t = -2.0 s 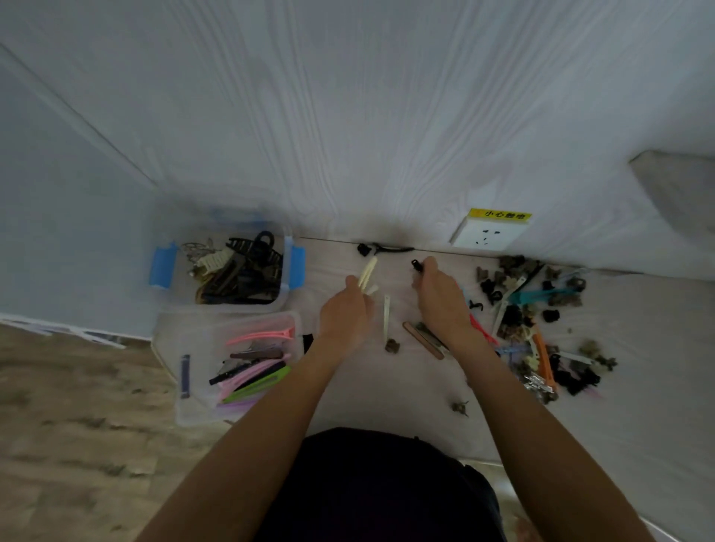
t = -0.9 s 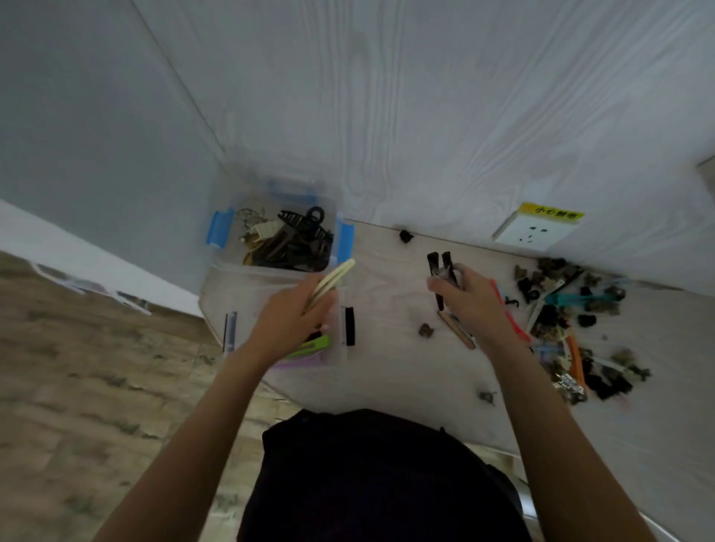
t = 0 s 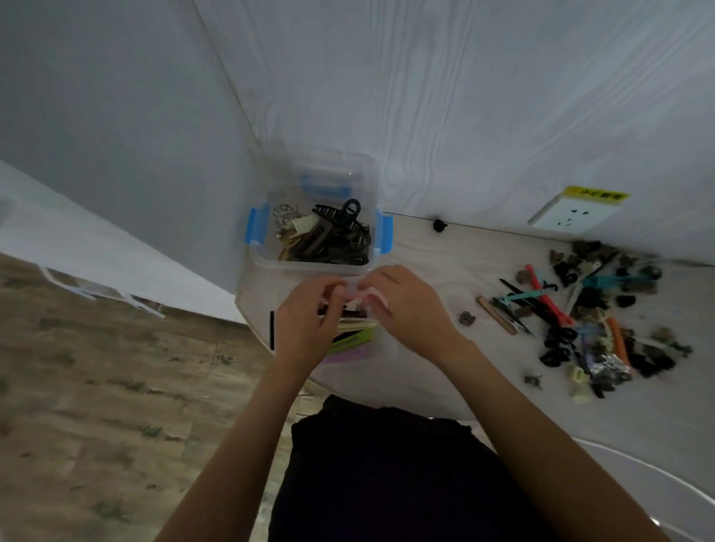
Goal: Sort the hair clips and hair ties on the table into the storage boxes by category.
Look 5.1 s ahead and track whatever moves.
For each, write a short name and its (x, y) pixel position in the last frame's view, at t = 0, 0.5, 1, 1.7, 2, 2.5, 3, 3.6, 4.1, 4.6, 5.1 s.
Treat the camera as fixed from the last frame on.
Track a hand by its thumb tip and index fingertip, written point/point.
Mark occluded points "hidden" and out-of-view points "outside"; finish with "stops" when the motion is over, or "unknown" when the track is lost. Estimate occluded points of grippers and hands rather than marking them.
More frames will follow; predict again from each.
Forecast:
bunch of black long hair clips: (349, 312) (319, 309) (319, 309) (319, 309) (319, 309) (319, 309) (319, 309) hidden hidden hidden hidden
red long hair clip: (547, 297) (547, 297) (547, 297) (538, 304) (564, 280) (543, 285) (532, 269) (342, 287) (385, 318) (367, 312) (367, 312)
bunch of mint and black hair clips: (525, 295) (525, 295) (502, 307) (500, 302) (496, 293) (503, 285) (451, 270) (339, 312) hidden hidden hidden
brown long hair clip: (496, 315) (496, 315) (496, 315) (496, 315) (496, 315) (496, 315) (496, 315) (496, 315) (496, 315) (496, 312) (508, 297)
left hand: (337, 286)/(339, 284) (489, 318)/(518, 303) (496, 314)/(495, 292) (493, 316)/(491, 293) (492, 302)/(479, 301) (505, 294)/(488, 284) (455, 279)/(445, 274) (332, 317)/(321, 320) (390, 272)/(394, 256) (489, 316)/(485, 300) (499, 302)/(502, 295)
right hand: (372, 295)/(362, 288) (532, 383)/(531, 358) (556, 325)/(554, 318) (538, 323)/(541, 311) (560, 298)/(568, 293) (553, 300)/(556, 297) (513, 281)/(515, 284) (350, 295)/(351, 282) (385, 330)/(373, 304) (582, 307)/(578, 300) (586, 307)/(578, 298)

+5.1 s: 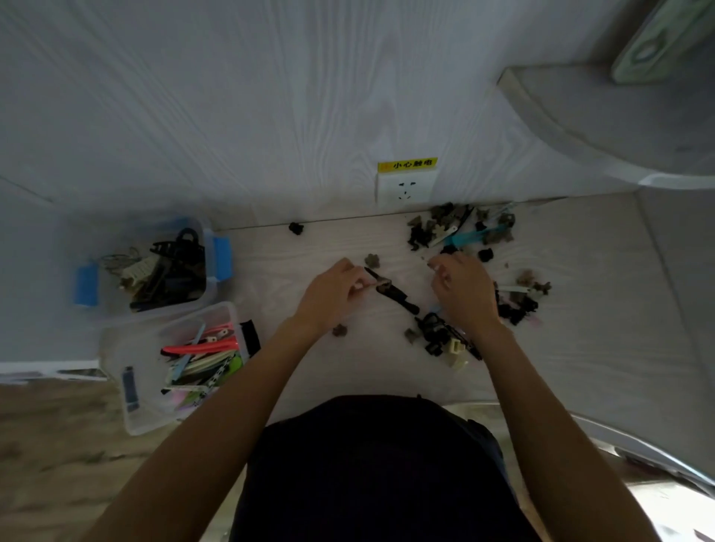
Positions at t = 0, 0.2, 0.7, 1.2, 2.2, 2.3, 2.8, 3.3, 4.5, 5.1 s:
brown long hair clip: (366, 284) (372, 282) (386, 277) (401, 272) (380, 280) (350, 269) (196, 342) (195, 388) stops
black long hair clip: (394, 294) (408, 305) (398, 287) (400, 288) (383, 283) (355, 292) (206, 338) hidden hidden hidden
pale blue and lilac hair clips: (441, 305) (444, 303) (434, 269) (457, 320) (433, 292) (439, 281) (247, 300) (179, 346) stops
orange long hair clip: (486, 297) (486, 297) (486, 297) (486, 297) (486, 297) (486, 297) (486, 297) (486, 297) (486, 297) (492, 268)
left hand: (362, 291)/(365, 283) (392, 298)/(397, 292) (385, 293)/(390, 281) (390, 279)/(392, 269) (376, 282)/(372, 271) (350, 273)/(347, 270) (192, 345)/(197, 326) (120, 370)/(133, 356) (446, 314)/(457, 301) (440, 317)/(443, 303)
right hand: (440, 273)/(434, 266) (462, 314)/(457, 308) (442, 271)/(446, 268) (460, 333)/(461, 318) (449, 296)/(456, 299) (449, 285)/(454, 290) (248, 299)/(259, 300) (177, 344)/(182, 324) (522, 323)/(515, 322) (499, 283)/(504, 279)

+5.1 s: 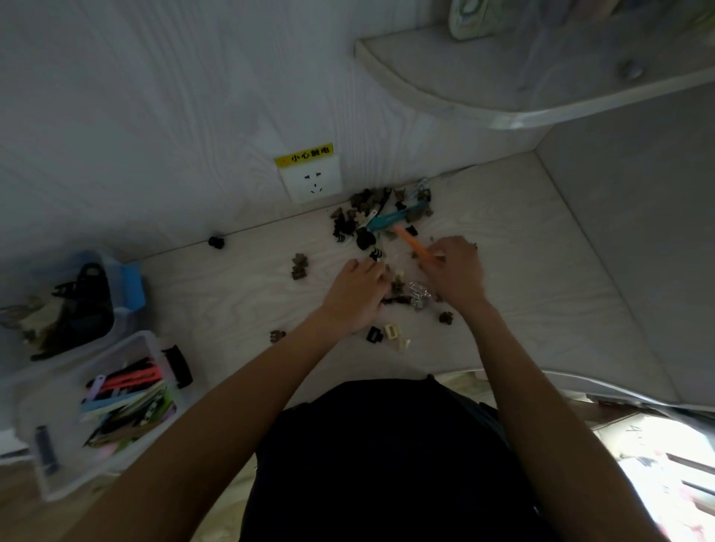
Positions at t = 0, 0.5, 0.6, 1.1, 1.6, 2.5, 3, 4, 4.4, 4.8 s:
orange long hair clip: (414, 244) (429, 253) (427, 255) (437, 256) (417, 256) (386, 235) (432, 230) (225, 288) (117, 332) (91, 389)
teal long hair clip: (394, 218) (394, 218) (394, 218) (394, 218) (394, 218) (379, 249) (418, 231) (214, 313) (105, 356) (108, 375)
bunch of black and white slim clips: (395, 300) (379, 244) (388, 250) (393, 264) (347, 225) (336, 229) (380, 228) (113, 365) (117, 380) (91, 427)
left hand: (377, 302)/(379, 288) (379, 243)/(375, 238) (385, 247)/(381, 239) (384, 264)/(381, 257) (344, 231)/(336, 230) (340, 229)/(329, 230) (367, 229)/(360, 231) (97, 370)/(96, 373) (112, 403)/(123, 374) outside/(8, 429)
right hand: (425, 257)/(430, 253) (452, 264)/(451, 242) (449, 268)/(444, 255) (446, 263)/(452, 255) (432, 256)/(431, 250) (384, 247)/(399, 246) (421, 239)/(434, 241) (199, 302)/(210, 314) (83, 355)/(97, 352) (70, 406)/(83, 384)

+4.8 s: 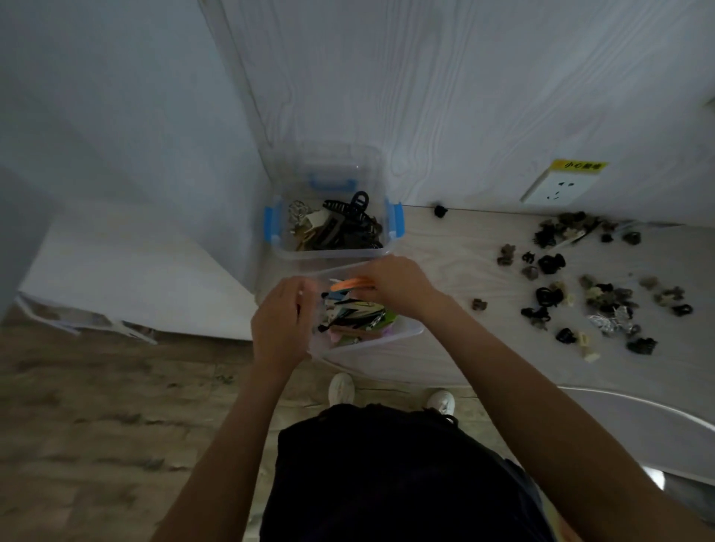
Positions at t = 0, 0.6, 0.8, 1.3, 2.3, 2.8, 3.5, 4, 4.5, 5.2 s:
teal long hair clip: (373, 279) (343, 300) stops
pale pink and white slim clips: hidden hidden (580, 238) (580, 238) (572, 236) (555, 242) (554, 238) (558, 239) (548, 247) (550, 256)
black slim hair clip: hidden hidden (608, 229) (608, 229) (608, 229) (608, 229) (608, 229) (591, 237) (603, 249) (578, 280)
left hand: (307, 286)/(311, 288) (438, 290)/(445, 276) (468, 320)/(477, 303) (427, 352)/(440, 328) (560, 240)/(557, 236) (539, 255)/(536, 249) (548, 249)/(542, 244) (559, 261)/(555, 242) (546, 254)/(536, 245) (549, 264)/(531, 264)
right hand: (350, 290)/(351, 279) (458, 301)/(450, 290) (478, 318)/(471, 301) (538, 323)/(525, 311) (650, 237)/(656, 221) (576, 271)/(571, 250) (600, 264)/(596, 263) (582, 244)/(585, 244) (608, 251)/(601, 249) (572, 285)/(565, 267)

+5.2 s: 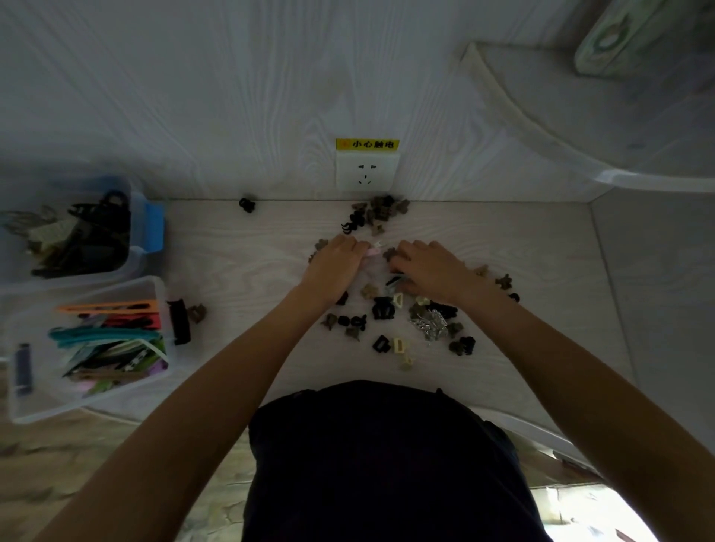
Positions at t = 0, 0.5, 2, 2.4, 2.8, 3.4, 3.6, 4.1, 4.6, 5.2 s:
pale pink and white slim clips: (373, 250) (331, 239) (70, 370) hidden hidden hidden hidden hidden hidden hidden
black slim hair clip: (394, 279) (409, 244) (94, 379) hidden hidden hidden hidden hidden hidden hidden
handful of small black and cream claw clips: hidden hidden hidden hidden (355, 318) (333, 308) (335, 309) (340, 299) (324, 300) (173, 217)
left hand: (367, 261)/(355, 261) (329, 249)/(324, 246) (43, 353)/(43, 322) (150, 341)/(161, 318) (271, 346)/(267, 303) (302, 342)/(305, 308) (279, 328)/(258, 283) (327, 328)/(334, 259) (321, 319)/(329, 281) (182, 241)/(179, 192)
right hand: (399, 282)/(395, 261) (415, 240)/(419, 254) (80, 364)/(99, 350) (219, 345)/(219, 328) (361, 369)/(412, 327) (314, 331)/(330, 286) (332, 333)/(355, 289) (327, 319)/(367, 276) (318, 316)/(335, 283) (181, 233)/(187, 200)

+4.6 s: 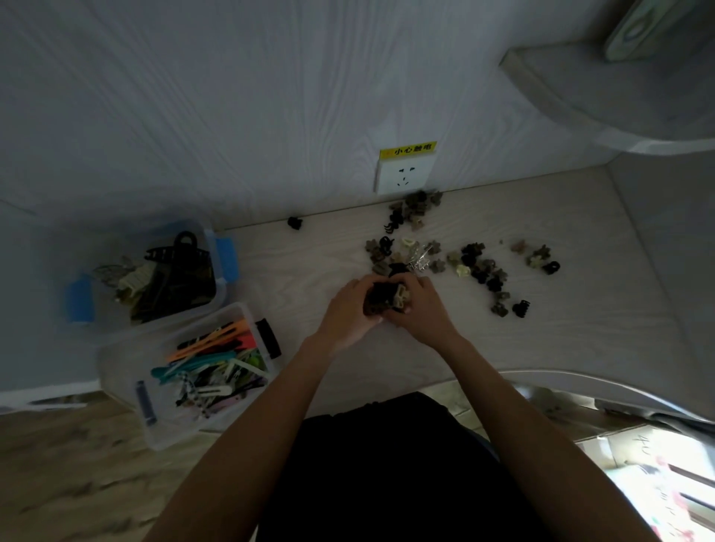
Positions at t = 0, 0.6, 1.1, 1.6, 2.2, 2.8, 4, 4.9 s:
handful of small black and cream claw clips: (387, 297) (265, 247) (177, 258) hidden hidden hidden hidden hidden
handful of small dark claw clips: hidden hidden hidden hidden (396, 265) (394, 284) (133, 272) (145, 259)
left hand: (384, 315)/(384, 280) (268, 267)/(259, 224) (193, 283)/(182, 262) (257, 256)/(260, 235) (398, 299)/(390, 242) (392, 303)/(388, 265) (123, 298)/(107, 270) (317, 240)/(313, 208)
right hand: (383, 313)/(390, 280) (270, 260)/(270, 230) (178, 257)/(166, 236) (331, 275)/(318, 265) (473, 316)/(501, 289) (392, 299)/(401, 263) (144, 276)/(120, 247) (414, 233)/(414, 220)

